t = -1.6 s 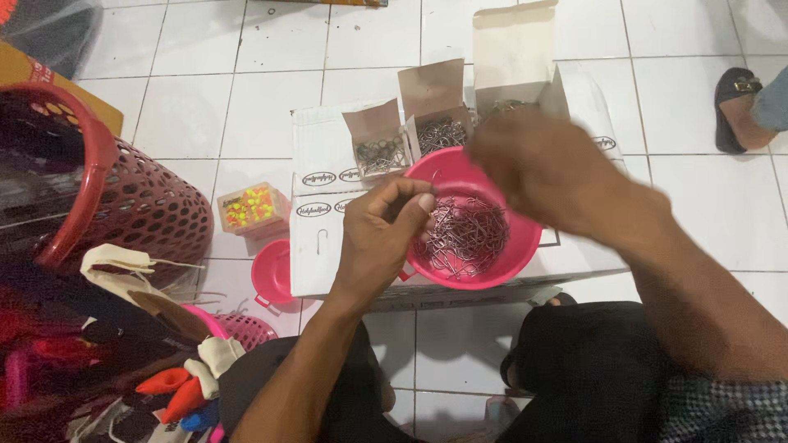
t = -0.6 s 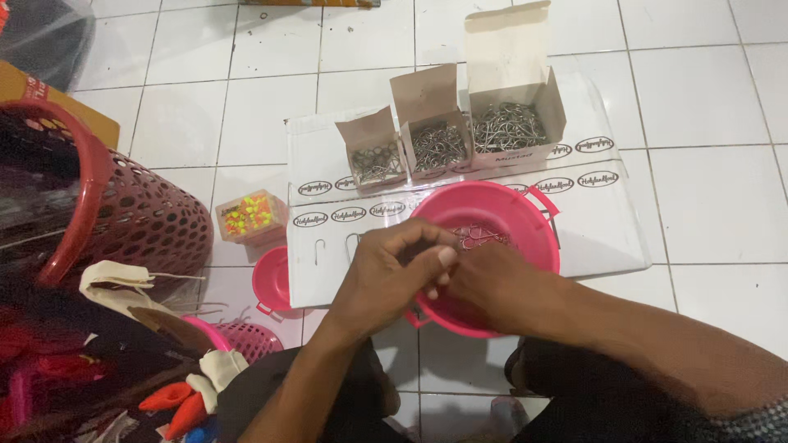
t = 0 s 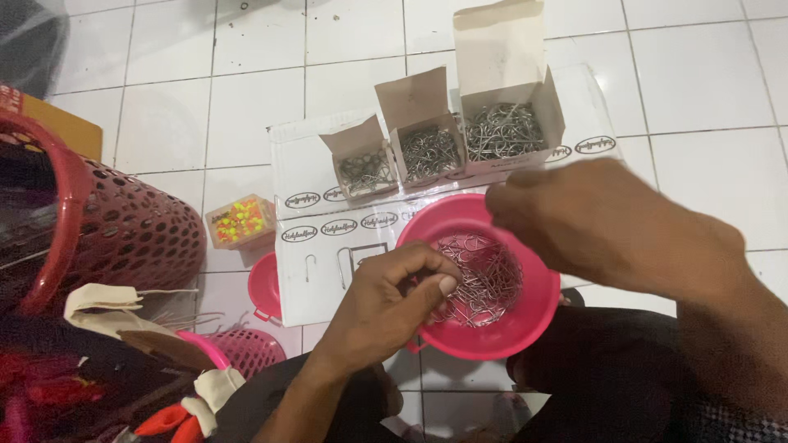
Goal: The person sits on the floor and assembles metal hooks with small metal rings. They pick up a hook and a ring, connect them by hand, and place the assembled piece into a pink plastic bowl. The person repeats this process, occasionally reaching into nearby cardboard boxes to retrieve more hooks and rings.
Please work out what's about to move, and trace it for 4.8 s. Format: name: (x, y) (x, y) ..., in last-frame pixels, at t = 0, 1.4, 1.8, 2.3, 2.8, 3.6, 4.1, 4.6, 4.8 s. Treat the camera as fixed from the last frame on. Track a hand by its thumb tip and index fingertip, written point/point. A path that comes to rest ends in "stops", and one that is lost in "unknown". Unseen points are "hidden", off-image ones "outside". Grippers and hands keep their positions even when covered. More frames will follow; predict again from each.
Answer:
left hand: (449, 279)/(455, 286) (442, 258)/(448, 262) (429, 228)/(436, 237) (422, 229)/(424, 232) (424, 233)/(429, 236) (430, 234)/(432, 236) (432, 233)/(434, 238) (429, 232)/(435, 236) (423, 224)/(432, 229)
right hand: (508, 231)/(531, 241) (530, 95)/(536, 117) (496, 102)/(508, 117) (508, 113)/(510, 126) (514, 101)/(519, 116) (523, 111)/(531, 121) (525, 122)/(534, 129) (526, 104)/(540, 117) (529, 105)/(539, 117)

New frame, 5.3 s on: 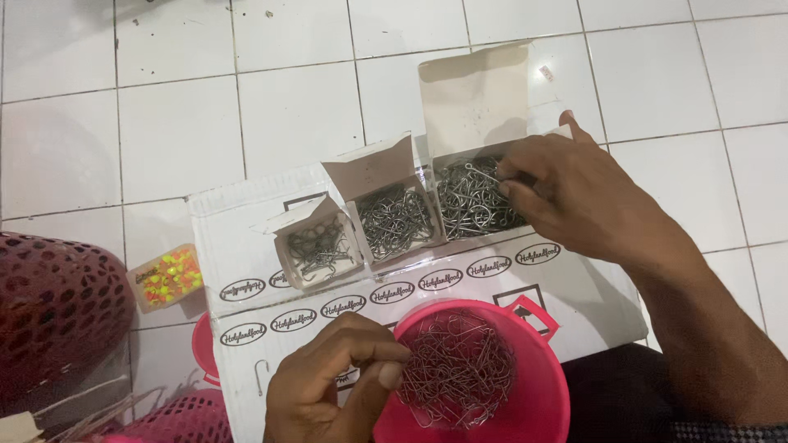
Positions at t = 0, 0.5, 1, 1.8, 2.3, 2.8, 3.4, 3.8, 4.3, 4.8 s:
silver fishing hook: hidden hidden (426, 343) (329, 273) (326, 268) (327, 259) (319, 264) (317, 267) (343, 285) (347, 280)
large silver fishing hook: (488, 176) (509, 183) (437, 326) (341, 287) (337, 281) (338, 272) (329, 271) (326, 278) (350, 293) (366, 289)
silver fishing hook: hidden hidden hidden hidden hidden hidden (336, 285) (339, 286) (349, 298) (354, 286)
left hand: (398, 362)/(409, 358) (392, 354)/(405, 351) (409, 357)/(428, 333) (327, 290)/(335, 283) (322, 283)/(330, 276) (325, 273)/(330, 268) (323, 281)/(331, 271) (324, 284)/(330, 274) (344, 304)/(345, 289) (348, 297)/(344, 285)
right hand: (507, 186)/(515, 197) (536, 189)/(519, 188) (454, 327)/(473, 327) (376, 225)/(400, 232) (382, 213)/(388, 213) (405, 206)/(414, 215) (355, 293)/(363, 293) (357, 301)/(369, 307) (359, 320)/(372, 328) (378, 297)/(377, 307)

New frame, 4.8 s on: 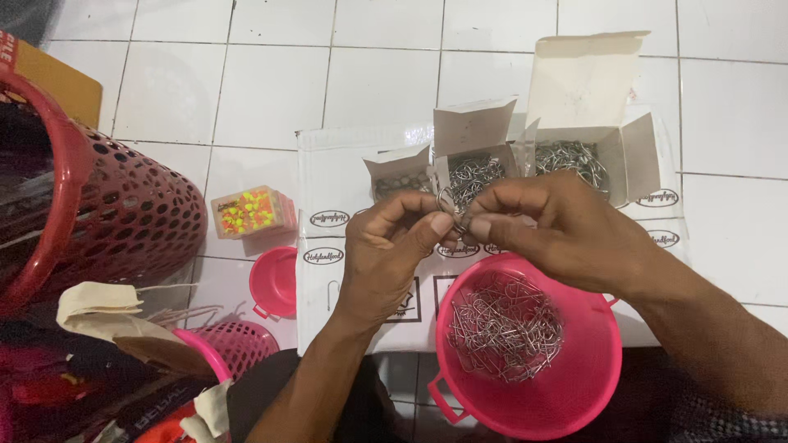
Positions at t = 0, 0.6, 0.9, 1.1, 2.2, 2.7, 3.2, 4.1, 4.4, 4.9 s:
pink plastic bowl of hooks: (528, 347) (528, 347) (528, 347) (528, 347) (528, 347) (528, 347) (528, 347) (515, 335) (512, 331) (480, 307)
silver fishing hook: (447, 209) (436, 207) (433, 203) (436, 202) (435, 229) hidden hidden hidden hidden hidden
left hand: (446, 222)/(442, 214) (433, 213)/(433, 209) (435, 216)/(436, 216) (441, 217)/(440, 217) (430, 246)/(437, 245) (442, 241)/(444, 239) (431, 237)/(433, 237) (468, 293)/(473, 294) (473, 286)/(472, 294) (429, 259)/(434, 257)
right hand: (473, 227)/(466, 240) (512, 181)/(534, 202) (648, 154)/(625, 140) (597, 167)/(561, 151) (604, 209)/(591, 208) (608, 204)/(595, 206) (582, 210)/(578, 203) (486, 311)/(471, 302) (489, 297)/(474, 284) (501, 282)/(490, 280)

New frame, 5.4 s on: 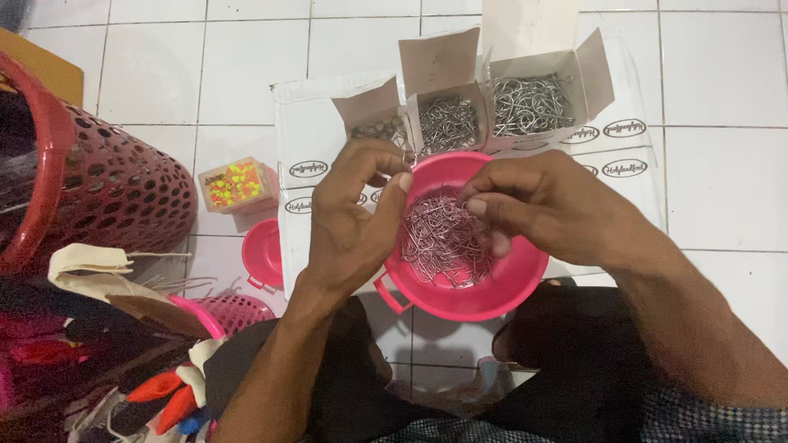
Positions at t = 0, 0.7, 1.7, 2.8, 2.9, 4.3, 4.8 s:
silver fishing hook: (410, 161) (442, 195) (442, 196) (392, 176) (380, 162) hidden hidden
thin silver fishing hook: (453, 194) (458, 202) hidden (412, 190) (410, 188) hidden hidden
left hand: (404, 175)/(409, 179) (439, 209)/(441, 213) (433, 209)/(433, 212) (384, 177)/(387, 183) (376, 178)/(384, 174) (261, 430)/(265, 424) unknown
right hand: (468, 205)/(459, 219) (473, 208)/(450, 217) (469, 232)/(467, 230) (449, 196)/(438, 202) (432, 193)/(428, 199) (473, 210)/(478, 234) (466, 224)/(457, 218)

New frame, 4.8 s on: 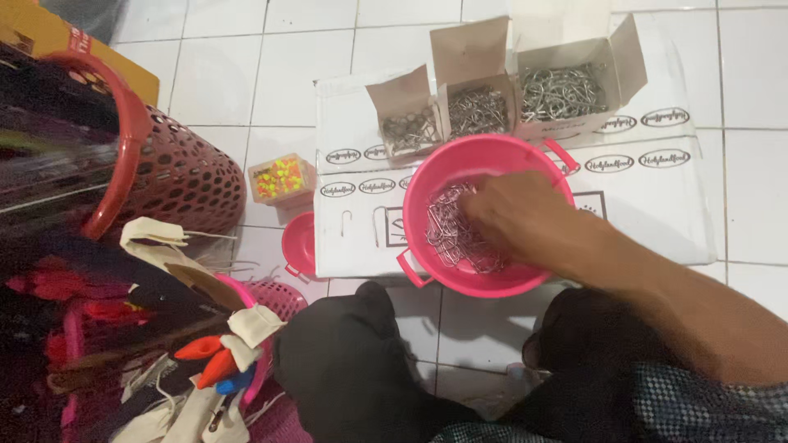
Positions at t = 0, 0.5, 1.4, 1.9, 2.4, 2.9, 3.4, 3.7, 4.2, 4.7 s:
tangled bunch of silver hooks: hidden hidden (484, 225) (478, 223) (486, 218) (492, 215) (505, 226) (508, 226) hidden hidden
silver fishing hook: hidden hidden hidden hidden hidden (471, 209) (475, 211) (447, 192) (465, 202) (436, 193)
right hand: (490, 214)/(482, 209) (496, 206)/(497, 216) (489, 208)/(481, 222) (488, 207)/(479, 218) (492, 201)/(478, 212) (500, 204)/(490, 222) (502, 218)/(490, 229) (508, 210)/(509, 236) (489, 189)/(472, 187) (472, 180)/(454, 183)

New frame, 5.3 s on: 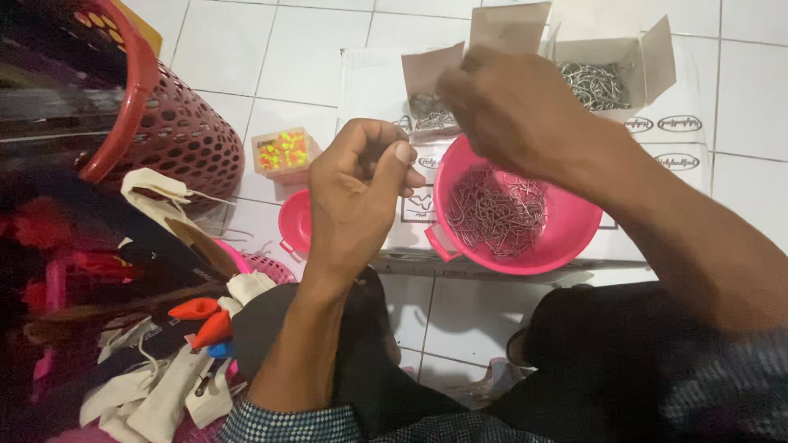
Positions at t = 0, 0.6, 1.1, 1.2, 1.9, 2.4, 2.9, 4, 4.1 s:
silver fishing hook: (405, 130) hidden hidden hidden hidden (487, 155) (489, 147) (500, 160) (502, 157)
large silver fishing hook: hidden hidden hidden hidden (506, 187) (513, 163) (525, 159) (512, 173) (516, 170)
left hand: (400, 145)/(405, 149) (440, 171)/(449, 169) (443, 164)/(454, 165) (444, 166)/(453, 166) (463, 175)/(471, 176) (486, 174)/(489, 173) (493, 170)/(495, 168) (503, 177)/(510, 169) (505, 178)/(511, 171)
right hand: (464, 102)/(472, 114) (480, 192)/(480, 189) (465, 183)/(474, 188) (459, 182)/(473, 190) (515, 187)/(506, 174) (548, 163)/(552, 157) (544, 177)/(554, 175) (543, 190)/(537, 177) (543, 187)/(541, 178)

